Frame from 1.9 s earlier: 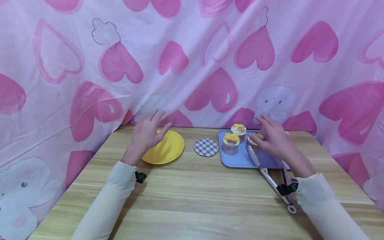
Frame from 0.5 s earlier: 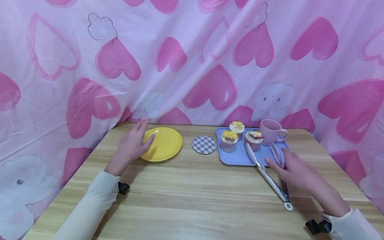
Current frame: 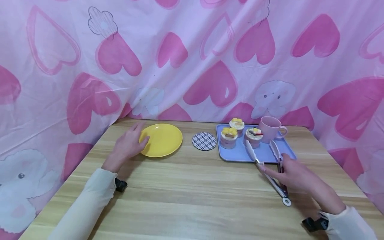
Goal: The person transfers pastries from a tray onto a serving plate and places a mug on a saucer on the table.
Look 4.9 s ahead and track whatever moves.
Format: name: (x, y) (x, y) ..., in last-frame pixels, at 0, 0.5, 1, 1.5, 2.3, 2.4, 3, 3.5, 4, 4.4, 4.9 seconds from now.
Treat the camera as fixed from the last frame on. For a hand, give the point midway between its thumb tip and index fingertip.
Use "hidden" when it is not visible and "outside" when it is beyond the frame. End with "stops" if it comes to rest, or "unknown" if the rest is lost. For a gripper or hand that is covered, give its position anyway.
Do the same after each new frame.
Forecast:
metal tongs with white tips: (269, 169) (270, 169) (275, 167) (278, 166) (274, 158) (274, 157) (272, 153) (271, 153) (272, 151) (272, 150) (273, 147)
cupcake with mixed fruit topping: (253, 137) (253, 137) (253, 137) (253, 137) (248, 137) (248, 137) (249, 137) (249, 136) (250, 134) (250, 132) (250, 127)
left hand: (146, 129) (143, 136) (141, 138) (141, 139) (141, 139) (141, 139) stops
right hand: (275, 166) (274, 175) (280, 171) (283, 171) (281, 161) (280, 160) (278, 157) (277, 157) (277, 156) (278, 154) (279, 152)

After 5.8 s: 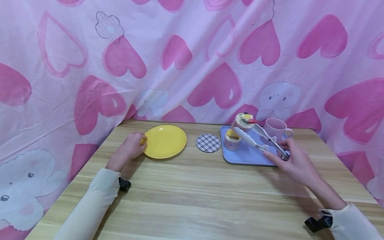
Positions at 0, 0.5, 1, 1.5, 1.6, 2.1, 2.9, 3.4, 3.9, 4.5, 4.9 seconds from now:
metal tongs with white tips: (268, 144) (255, 144) (246, 144) (240, 142) (238, 142) (230, 136) (217, 136) (209, 139) (202, 140) (195, 140) (192, 140)
cupcake with mixed fruit topping: (243, 123) (231, 124) (222, 125) (216, 123) (214, 122) (207, 118) (197, 120) (190, 122) (182, 127) (176, 129) (173, 130)
right hand: (273, 150) (261, 149) (251, 149) (244, 147) (243, 146) (234, 143) (221, 143) (213, 143) (206, 144) (198, 144) (195, 144)

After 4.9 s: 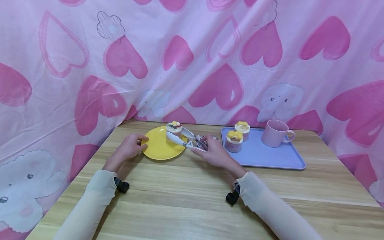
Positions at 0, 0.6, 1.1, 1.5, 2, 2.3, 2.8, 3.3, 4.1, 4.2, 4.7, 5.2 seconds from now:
metal tongs with white tips: (193, 141) (188, 140) (183, 140) (179, 139) (178, 140) (180, 138) (182, 138) (185, 141) (198, 146) (200, 146) (214, 148) (226, 148)
cupcake with mixed fruit topping: (174, 131) (170, 131) (165, 130) (162, 130) stops
right hand: (196, 146) (191, 145) (186, 145) (182, 145) (182, 145) (183, 143) (185, 142) (187, 145) (200, 150) (203, 150) (216, 152) (228, 151)

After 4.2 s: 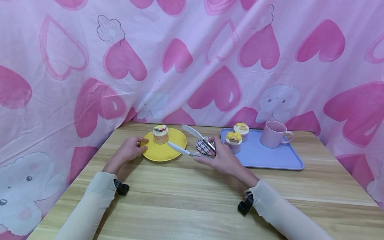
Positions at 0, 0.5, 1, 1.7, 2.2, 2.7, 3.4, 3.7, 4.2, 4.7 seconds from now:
metal tongs with white tips: (200, 147) (213, 149) (226, 149) (241, 145) (250, 148) (254, 148) (256, 152) (255, 153) stops
right hand: (202, 151) (216, 153) (227, 152) (242, 152) (253, 156) (257, 157) (259, 157) (258, 158) stops

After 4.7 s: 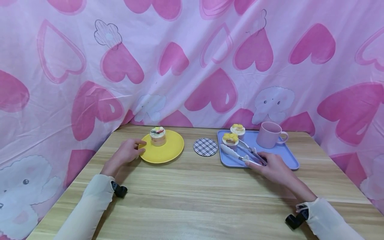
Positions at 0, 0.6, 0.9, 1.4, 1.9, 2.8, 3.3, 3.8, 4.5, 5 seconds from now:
metal tongs with white tips: (249, 154) (249, 154) (249, 154) (249, 153) (248, 152) (244, 152) (240, 151) (234, 151) (229, 150) (225, 150)
cupcake with yellow topping: (230, 143) (230, 143) (230, 142) (229, 141) (228, 140) (224, 140) (220, 139) (214, 139) (209, 139) (205, 139)
right hand: (252, 159) (252, 158) (253, 158) (252, 157) (252, 156) (248, 156) (243, 155) (237, 155) (231, 154) (229, 153)

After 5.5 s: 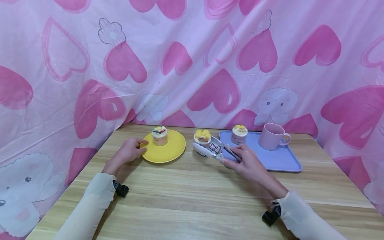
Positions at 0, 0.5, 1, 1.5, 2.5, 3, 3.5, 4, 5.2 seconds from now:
metal tongs with white tips: (222, 151) (218, 152) (215, 153) (211, 153) (205, 152) (202, 152) (197, 151) (191, 151) (180, 152)
cupcake with yellow topping: (202, 140) (198, 141) (194, 141) (191, 142) (185, 142) (181, 142) (177, 142) (171, 142) (161, 145)
right hand: (225, 155) (221, 155) (217, 155) (213, 155) (208, 154) (204, 154) (200, 154) (194, 154) (181, 156)

